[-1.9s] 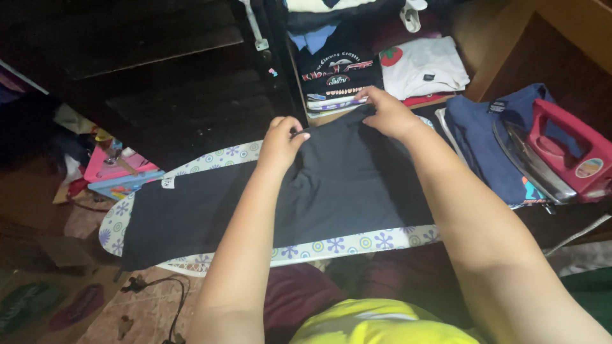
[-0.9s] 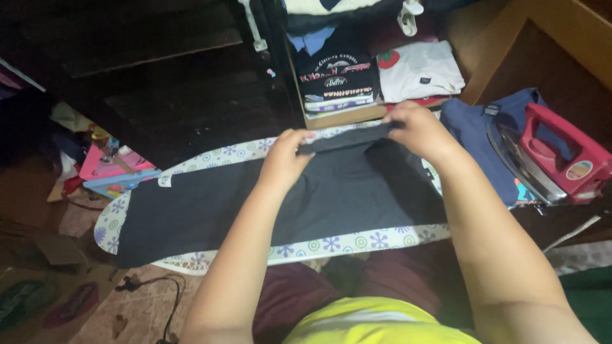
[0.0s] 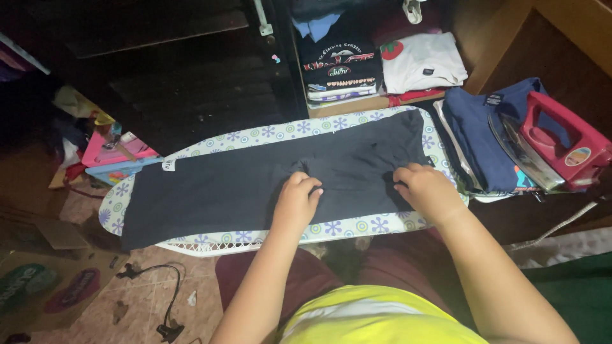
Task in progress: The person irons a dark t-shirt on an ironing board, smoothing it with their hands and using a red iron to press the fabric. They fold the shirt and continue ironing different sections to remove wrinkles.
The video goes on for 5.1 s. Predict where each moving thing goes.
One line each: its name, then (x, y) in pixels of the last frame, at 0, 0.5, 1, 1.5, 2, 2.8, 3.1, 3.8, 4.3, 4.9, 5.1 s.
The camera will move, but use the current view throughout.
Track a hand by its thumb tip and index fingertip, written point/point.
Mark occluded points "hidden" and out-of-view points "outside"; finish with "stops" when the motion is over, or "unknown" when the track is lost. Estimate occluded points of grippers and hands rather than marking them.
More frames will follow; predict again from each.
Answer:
left hand: (319, 193)/(319, 185) (311, 191)/(317, 184) (296, 180)/(305, 160) (288, 172)/(297, 162) (295, 171)/(299, 165) (195, 187)/(190, 174) (163, 182)/(153, 172) (154, 176)/(148, 176) (123, 177)/(131, 182) (216, 170)/(213, 159) (303, 176)/(310, 159)
right hand: (398, 191)/(397, 181) (412, 183)/(409, 170) (388, 145)/(389, 139) (389, 144)/(397, 141) (382, 148)/(387, 140) (388, 147)/(393, 142) (388, 148)/(394, 142) (387, 150)/(392, 143) (390, 148)/(395, 143) (392, 146)/(398, 141) (393, 145)/(399, 139)

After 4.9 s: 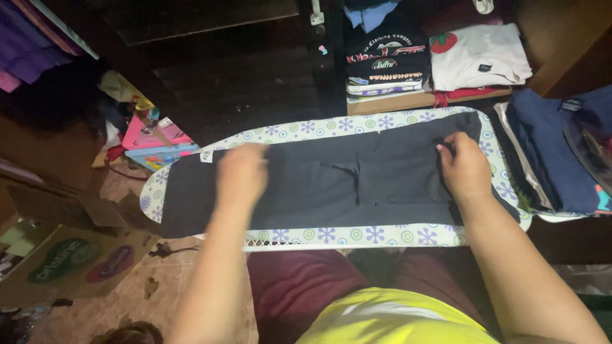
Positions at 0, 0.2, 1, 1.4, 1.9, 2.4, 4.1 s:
left hand: (254, 163)/(251, 152) (343, 176)/(351, 158) (370, 182)/(359, 179) (333, 171)/(341, 161) (333, 161)/(336, 153) (354, 177)/(354, 169) (326, 198)/(318, 174)
right hand: (441, 149)/(448, 144) (443, 148)/(450, 142) (418, 158)/(416, 151) (363, 202)/(351, 182) (362, 204)/(349, 181) (422, 177)/(426, 155) unknown

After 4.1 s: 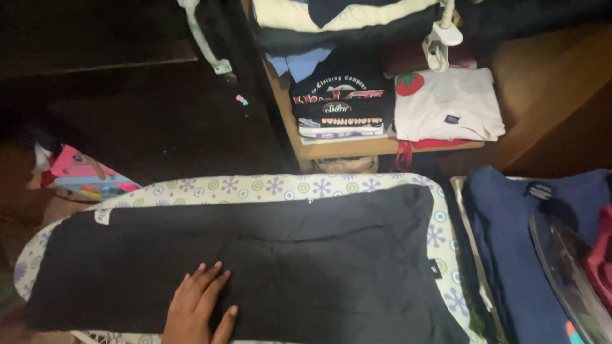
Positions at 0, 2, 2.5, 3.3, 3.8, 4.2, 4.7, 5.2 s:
left hand: (234, 309)/(227, 274) (231, 321)/(224, 289) (229, 313)/(226, 287) (231, 313)/(226, 285) (229, 312)/(225, 280) (233, 326)/(226, 290) (235, 328)/(227, 288) (229, 327)/(223, 288)

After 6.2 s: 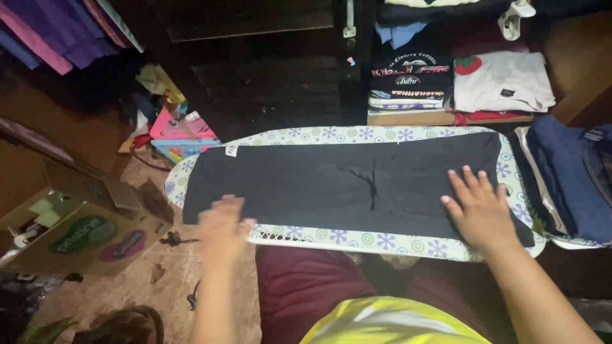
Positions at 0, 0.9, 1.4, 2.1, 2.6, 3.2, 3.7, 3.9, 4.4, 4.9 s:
red iron: (602, 172) (602, 172) (602, 172) (602, 172) (602, 172) outside (406, 192) (401, 193) (416, 190) (481, 189)
left hand: (255, 223)/(245, 200) (383, 175)/(369, 171) (382, 190)/(368, 168) (397, 199)/(388, 173) (389, 200)/(378, 170) (364, 198)/(365, 177) (371, 203)/(364, 179) stops
right hand: (443, 201)/(449, 175) (443, 219)/(442, 198) (466, 217)/(474, 212) (431, 192)/(437, 170) (566, 157)/(566, 137) outside (406, 180)/(418, 172) (394, 181)/(410, 170) (408, 172)/(425, 166) (472, 171)/(496, 165)

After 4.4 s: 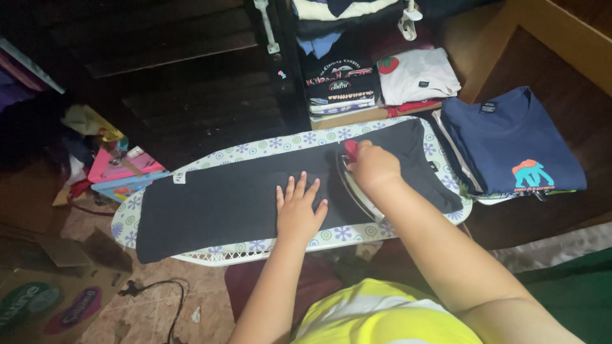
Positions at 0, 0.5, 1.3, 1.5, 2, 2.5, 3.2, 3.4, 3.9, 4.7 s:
red iron: (363, 182) (415, 169) (383, 172) (378, 176) (351, 191) (335, 196) (332, 197) (331, 201) (330, 198) (278, 195)
left hand: (324, 202)/(317, 182) (325, 203)/(318, 182) (320, 202)/(305, 174) (273, 198)/(254, 181) (193, 208)/(170, 206) stops
right hand: (351, 166)/(365, 157) (404, 154)/(422, 146) (367, 156)/(380, 147) (366, 159)/(381, 149) (339, 188)/(346, 174) (320, 192)/(325, 180) (317, 197)/(321, 187) (315, 201)/(319, 191) (313, 200)/(317, 189) (262, 195)/(267, 183)

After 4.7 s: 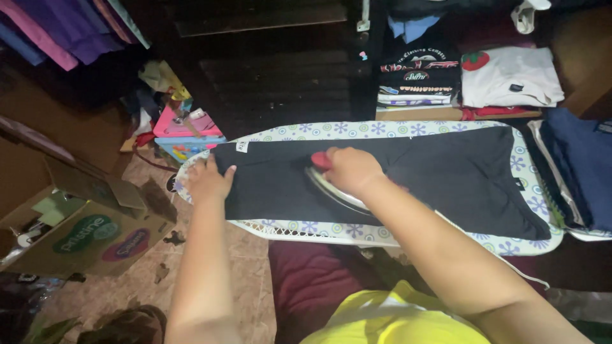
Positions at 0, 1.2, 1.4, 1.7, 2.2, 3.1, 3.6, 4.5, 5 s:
red iron: (342, 183) (335, 189) (334, 191) (335, 190) (429, 189) (451, 186) (526, 180) (489, 207) (496, 205)
left hand: (232, 169)/(212, 158) (218, 167)/(209, 164) (218, 168)/(209, 164) (219, 168)/(209, 165) (220, 166)/(210, 164) (403, 197)/(396, 170) stops
right hand: (326, 179)/(332, 168) (319, 184)/(322, 174) (317, 191)/(319, 179) (322, 190)/(326, 177) (416, 170)/(429, 164) (442, 163)/(457, 157) (521, 155)/(547, 155) (476, 195)/(490, 188) (485, 185)/(504, 180)

